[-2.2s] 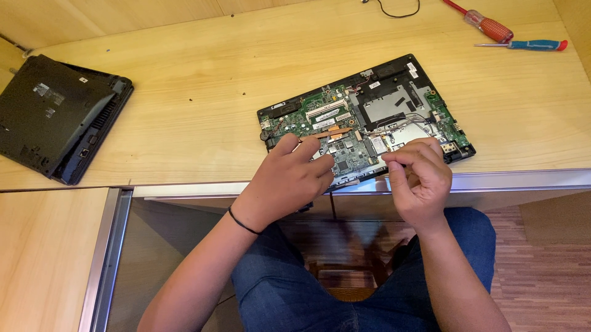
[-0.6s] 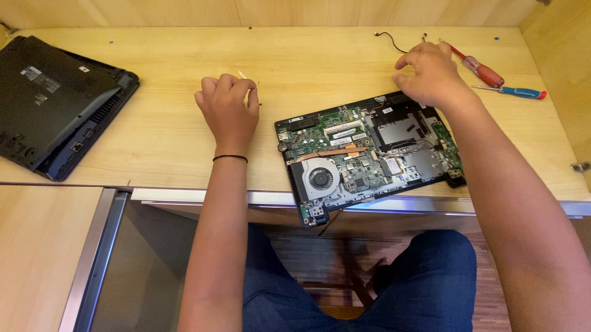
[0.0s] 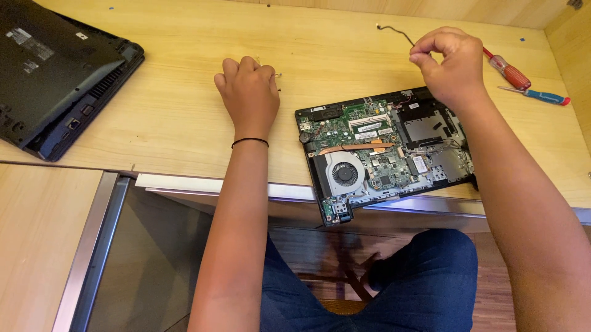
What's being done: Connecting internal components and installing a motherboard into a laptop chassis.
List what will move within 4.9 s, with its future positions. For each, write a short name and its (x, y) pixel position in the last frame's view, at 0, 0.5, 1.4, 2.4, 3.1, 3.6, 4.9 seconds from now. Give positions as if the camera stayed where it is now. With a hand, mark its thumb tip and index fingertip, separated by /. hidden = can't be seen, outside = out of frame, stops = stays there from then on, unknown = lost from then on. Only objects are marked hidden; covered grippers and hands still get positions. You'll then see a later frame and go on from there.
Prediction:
black wire cable with white connectors: (404, 35) (347, 157) (364, 181) (353, 188) (363, 183) (371, 183) (370, 210)
left hand: (268, 77)/(272, 81) (321, 151)/(328, 147) (329, 193)/(334, 187) (328, 196)/(321, 193) (332, 195)/(324, 186) (339, 200)/(330, 189) (355, 223)/(361, 191)
right hand: (413, 54)/(415, 55) (381, 152)/(371, 162) (403, 151)/(398, 154) (366, 179)/(363, 178) (388, 169)/(384, 165) (396, 168)/(392, 157) (373, 205)/(366, 205)

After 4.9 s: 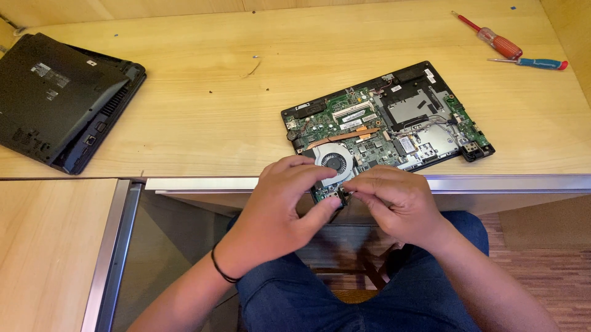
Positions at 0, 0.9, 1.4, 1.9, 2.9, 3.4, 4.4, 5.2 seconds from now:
black wire cable with white connectors: (340, 191) (360, 190) hidden hidden hidden (334, 176) (332, 218) (321, 239)
left hand: (334, 206)/(338, 176) (352, 186)/(356, 190) (349, 171)/(340, 184) (343, 165)/(347, 176) (342, 174)/(351, 174) (343, 187)/(356, 179) (363, 221)/(360, 213) (348, 175)/(349, 179)
right hand: (355, 189)/(347, 189) (363, 188)/(362, 192) (485, 137)/(486, 127) (485, 136)/(487, 125) (476, 143)/(469, 140) (476, 146)/(467, 142) (371, 226)/(365, 218) (444, 146)/(443, 141)

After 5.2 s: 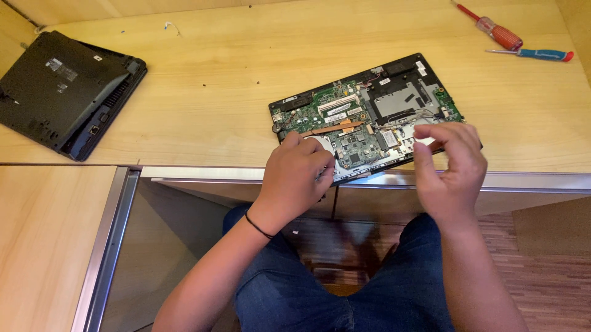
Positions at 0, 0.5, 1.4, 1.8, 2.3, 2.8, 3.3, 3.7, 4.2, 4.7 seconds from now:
black wire cable with white connectors: (296, 228) (309, 224) (332, 218) (329, 218) (323, 221) (326, 221) (320, 213) (233, 75) (277, 74) (277, 74)
white ribbon cable with blue tips: (173, 26) (173, 26) (173, 26) (173, 26) (173, 26) (173, 26) (173, 26) (173, 26) (160, 29) hidden
left hand: (327, 166)/(326, 171) (332, 159)/(329, 167) (337, 158)/(336, 163) (335, 159)/(331, 169) (331, 166)/(331, 168) (333, 166)/(333, 167) (318, 161)/(319, 159) (222, 51)/(210, 47) (197, 46)/(185, 26) (191, 44)/(187, 29)
right hand: (418, 138)/(417, 133) (455, 121)/(454, 108) (447, 123)/(449, 108) (447, 123)/(448, 108) (448, 124)/(448, 110) (442, 124)/(445, 109) (447, 126)/(446, 114) (444, 126)/(441, 117) (447, 129)/(443, 123) (439, 129)/(433, 122)

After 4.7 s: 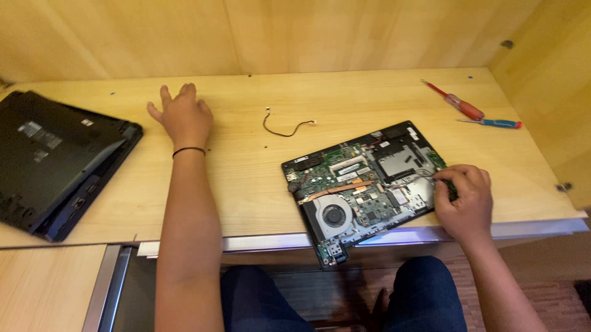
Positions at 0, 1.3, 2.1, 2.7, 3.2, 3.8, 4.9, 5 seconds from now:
white ribbon cable with blue tips: hidden (333, 237) (344, 238) (373, 240) (368, 236) (361, 217) hidden hidden
left hand: (196, 105)/(192, 91) (322, 241)/(318, 248) (329, 238)/(327, 242) (369, 240)/(373, 245) (368, 239)/(366, 246) (362, 219)/(354, 224) (371, 214)/(359, 220) (372, 215)/(359, 220)
right hand: (442, 183)/(436, 177) (368, 226)/(361, 220) (370, 231)/(370, 232) (374, 237)/(371, 243) (379, 237)/(371, 234) (439, 192)/(434, 190) (435, 193)/(429, 191) (434, 193)/(429, 192)

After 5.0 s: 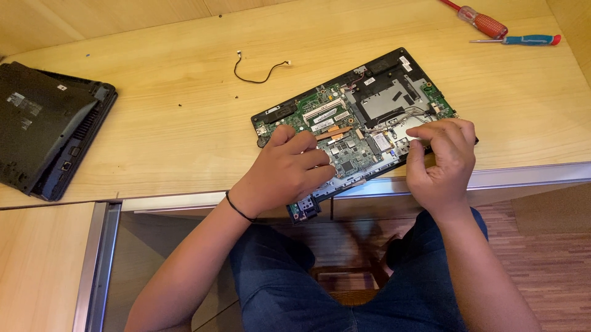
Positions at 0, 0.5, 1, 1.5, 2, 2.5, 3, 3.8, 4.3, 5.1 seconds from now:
white ribbon cable with blue tips: hidden hidden hidden hidden hidden hidden hidden hidden (329, 175) (319, 182)
left hand: (334, 166)/(322, 172) (333, 172)/(324, 175) (332, 170)/(323, 175) (331, 170)/(322, 176) (331, 169)/(322, 174) (329, 171)/(325, 174) (329, 170)/(324, 174) (324, 173)/(323, 174) (321, 174)/(320, 176) (317, 174)/(315, 178)
right hand: (416, 137)/(408, 136) (415, 137)/(408, 136) (416, 138)/(408, 136) (414, 139)/(406, 137) (410, 141)/(404, 139) (357, 179)/(347, 176) (341, 184)/(334, 177) (347, 183)/(338, 170) (333, 177)/(336, 169) (331, 173)/(335, 171)

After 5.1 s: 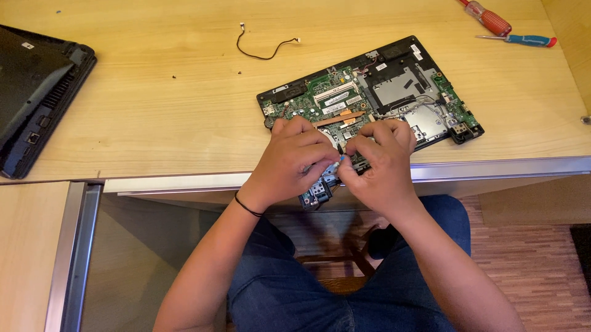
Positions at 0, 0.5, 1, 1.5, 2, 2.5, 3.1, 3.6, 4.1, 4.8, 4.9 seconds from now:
white ribbon cable with blue tips: (335, 166) (319, 164) (307, 163) (295, 148) (291, 150) (303, 153) hidden hidden hidden hidden hidden
left hand: (335, 157)/(334, 160) (311, 153)/(309, 154) (299, 154)/(298, 154) (288, 143)/(291, 129) (289, 147)/(296, 144) (307, 154)/(310, 147) (332, 156)/(331, 159) (340, 153)/(338, 158) (343, 152)/(339, 158) (350, 154)/(343, 158) (351, 155)/(343, 157)
right hand: (345, 157)/(351, 155) (345, 157)/(352, 155) (344, 155)/(348, 160) (355, 153)/(352, 154) (342, 171)/(336, 163) (342, 170)/(345, 159) (348, 153)/(342, 140) (350, 149)/(345, 138) (352, 147)/(346, 137) stops

